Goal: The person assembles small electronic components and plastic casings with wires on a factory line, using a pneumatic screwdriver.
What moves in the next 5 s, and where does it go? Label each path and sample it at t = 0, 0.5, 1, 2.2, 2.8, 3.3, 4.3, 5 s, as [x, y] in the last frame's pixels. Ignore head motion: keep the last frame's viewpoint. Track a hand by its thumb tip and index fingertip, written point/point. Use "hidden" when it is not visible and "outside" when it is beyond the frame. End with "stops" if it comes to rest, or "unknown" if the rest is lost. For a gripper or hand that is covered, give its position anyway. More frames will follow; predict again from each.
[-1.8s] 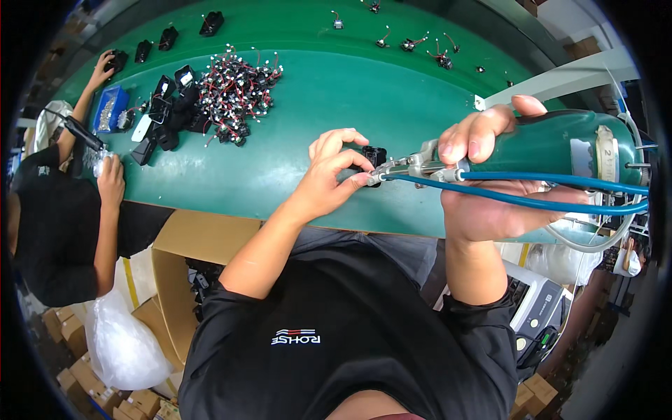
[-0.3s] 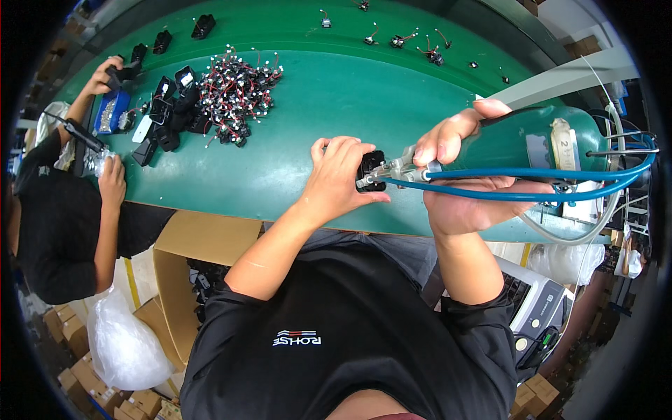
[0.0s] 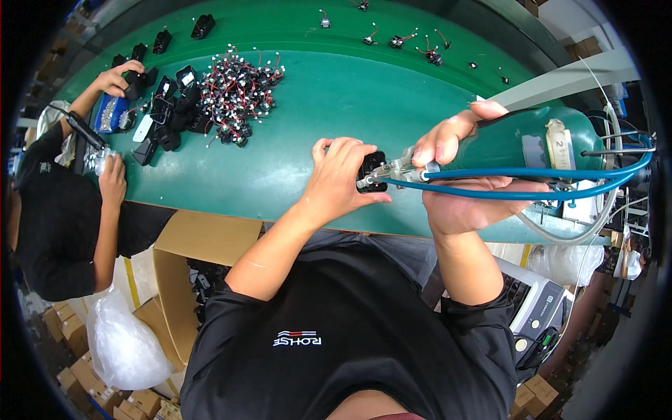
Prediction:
green pneumatic screwdriver with blue hoses: [502, 152] [592, 154] [593, 162] [592, 134] stops
black plastic casing: [373, 171] [368, 160] hidden [225, 22] stops
bunch of small wired components: hidden outside outside outside outside outside [289, 73] [289, 73]
left hand: [383, 200]/[374, 147] [376, 187]/[373, 134] [257, 48]/[251, 16] [426, 62]/[420, 24] outside outside [183, 100]/[171, 84] [173, 131]/[147, 115]
right hand: [556, 207]/[476, 98] [644, 216]/[608, 83] [591, 162]/[601, 151] [471, 51]/[492, 57] [405, 11]/[419, 12] outside/[355, 3] [316, 53]/[315, 42] [316, 114]/[325, 94]

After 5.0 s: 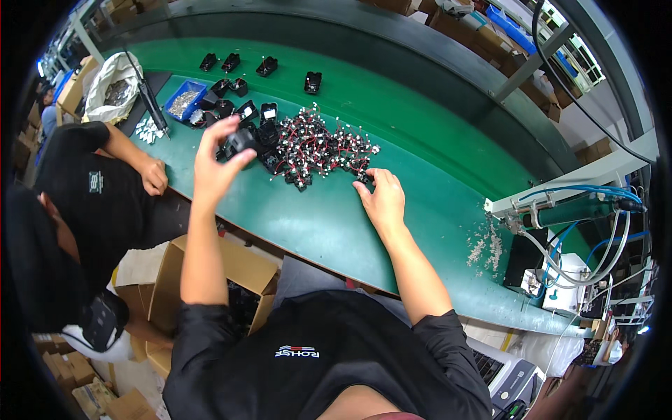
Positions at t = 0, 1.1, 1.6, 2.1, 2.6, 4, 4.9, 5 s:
green pneumatic screwdriver with blue hoses: [567, 210] [567, 210] [567, 210] [567, 210] [567, 210] [567, 210] [526, 232] [521, 243]
black plastic casing: [239, 143] [349, 238] [366, 244] [371, 237] [381, 255] [385, 254] [399, 244] [399, 244]
small black component with red wires: [365, 180] [400, 231] [406, 254] [384, 258] [392, 261] [386, 255] [399, 247] [400, 248]
left hand: [249, 152]/[234, 127] [348, 225]/[351, 215] [355, 224]/[372, 220] [364, 223]/[373, 218] [370, 250]/[375, 245] [388, 275]/[394, 234] [396, 265]/[399, 243] [397, 266]/[399, 245]
right hand: [358, 185]/[371, 171] [397, 233]/[397, 227] [406, 258]/[409, 253] [388, 268]/[388, 261] [399, 273]/[400, 269] [395, 267]/[395, 257] [568, 246]/[549, 191] [567, 287]/[541, 203]

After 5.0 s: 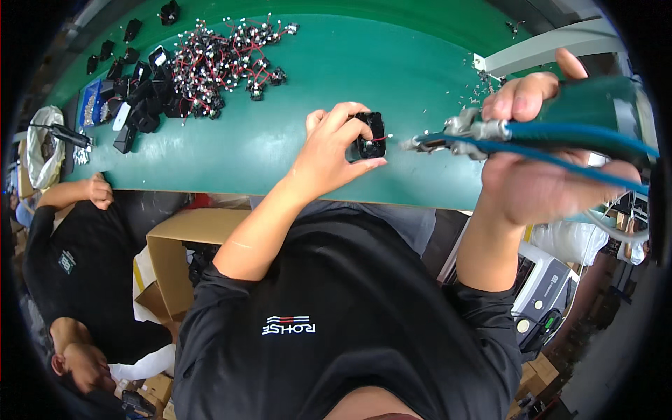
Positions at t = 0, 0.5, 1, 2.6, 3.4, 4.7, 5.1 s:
green pneumatic screwdriver with blue hoses: [551, 121] [517, 128] [509, 122] [510, 117] [599, 148] [582, 58] [582, 58]
black plastic casing: [369, 135] [367, 138] [368, 137] [370, 140] [338, 9] outside outside
black plastic casing: hidden hidden hidden hidden hidden [152, 114] [154, 165]
small black component with red wires: hidden hidden hidden hidden hidden [346, 56] [354, 109]
left hand: [375, 164]/[367, 137] [377, 166]/[365, 144] [376, 165]/[367, 143] [379, 170]/[375, 110] [339, 35]/outside [173, 113]/[151, 97] [156, 171]/[137, 154]
right hand: [626, 213]/[573, 55] [588, 227]/[514, 61] [588, 197]/[494, 64] [593, 194]/[491, 42] [645, 223]/[613, 103] [345, 57]/[345, 49] [351, 114]/[356, 107]

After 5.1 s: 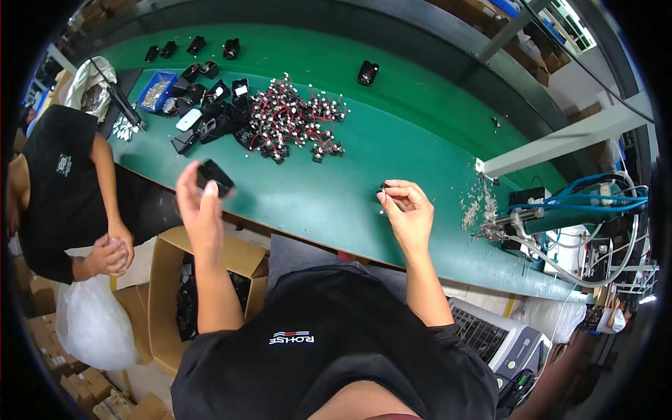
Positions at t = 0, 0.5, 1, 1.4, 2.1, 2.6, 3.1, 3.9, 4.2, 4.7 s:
green pneumatic screwdriver with blue hoses: [556, 217] [556, 217] [556, 217] [556, 217] [555, 192] [500, 198] [492, 199] [528, 201] [489, 190] [515, 193]
black plastic casing: [214, 178] [370, 250] [365, 253] [365, 244] [381, 205] stops
small black component with red wires: [384, 191] [377, 257] [370, 259] [367, 246] [382, 212] stops
left hand: [215, 184]/[201, 161] [372, 276]/[373, 222] [361, 273]/[375, 230] [362, 259]/[375, 221] [384, 230]/[381, 204] [384, 231]/[379, 209] [384, 230]/[380, 209] [385, 232]/[387, 193] [386, 235]/[391, 187] [386, 234]/[392, 187]
right hand: [381, 194]/[386, 190] [378, 261]/[384, 256] [374, 269]/[375, 263] [373, 257]/[373, 248] [587, 193]/[577, 164] [543, 239]/[489, 156] [529, 245]/[477, 164] [572, 252]/[531, 151] [531, 237]/[471, 153] unknown

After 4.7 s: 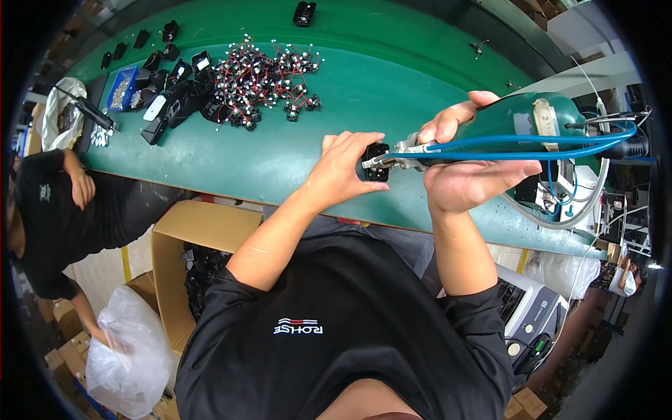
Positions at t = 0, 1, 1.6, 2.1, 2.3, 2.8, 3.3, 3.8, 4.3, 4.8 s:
green pneumatic screwdriver with blue hoses: [531, 136] [593, 148] [573, 179] [582, 108] stops
black plastic casing: [376, 162] [369, 142] [337, 10] [316, 12] stops
black plastic casing: hidden hidden hidden [198, 97] [204, 93] [185, 98] [315, 172] [305, 140] [305, 150] [359, 180]
small black component with red wires: [376, 167] [368, 148] [342, 75] [316, 15] stops
small black component with red wires: hidden hidden hidden [313, 104] [334, 104] [342, 118] [353, 120] [346, 133] [386, 171] [407, 186]
small tangle of wired components: hidden hidden hidden [305, 102] [316, 101] [329, 120] [348, 111] [360, 100] stops
left hand: [383, 189]/[382, 136] [376, 170]/[380, 115] [338, 28]/outside [208, 110]/[194, 81] [213, 106]/[201, 82] [194, 110]/[182, 99] [294, 178]/[303, 167] [289, 145]/[296, 117] [276, 149]/[298, 126] [356, 183]/[357, 151]

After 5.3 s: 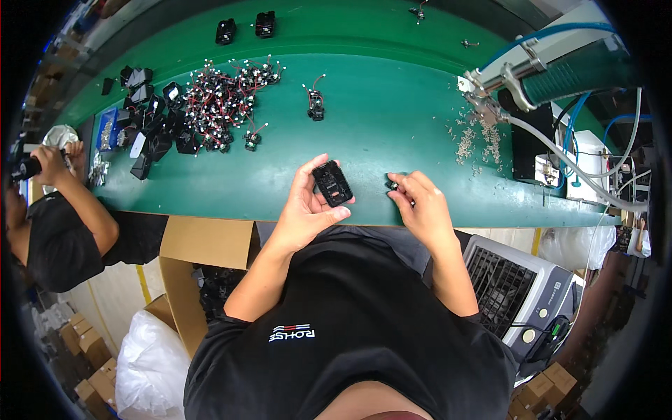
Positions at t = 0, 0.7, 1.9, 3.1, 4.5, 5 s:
green pneumatic screwdriver with blue hoses: [562, 82] [562, 82] [562, 82] [536, 116] [537, 115] [486, 113]
black plastic casing: [333, 183] [344, 188] [354, 186] [367, 160] stops
small black component with red wires: [392, 185] [399, 179] [353, 189] [368, 167] stops
left hand: [344, 209]/[325, 155] [357, 215]/[337, 157] [357, 201]/[359, 159] [375, 185]/[366, 166] [373, 186]/[369, 139] [374, 189]/[369, 137]
right hand: [389, 194]/[392, 181] [399, 185]/[402, 178] [368, 201]/[362, 192] [620, 185]/[529, 40] [604, 228]/[534, 50] [549, 168]/[452, 60]

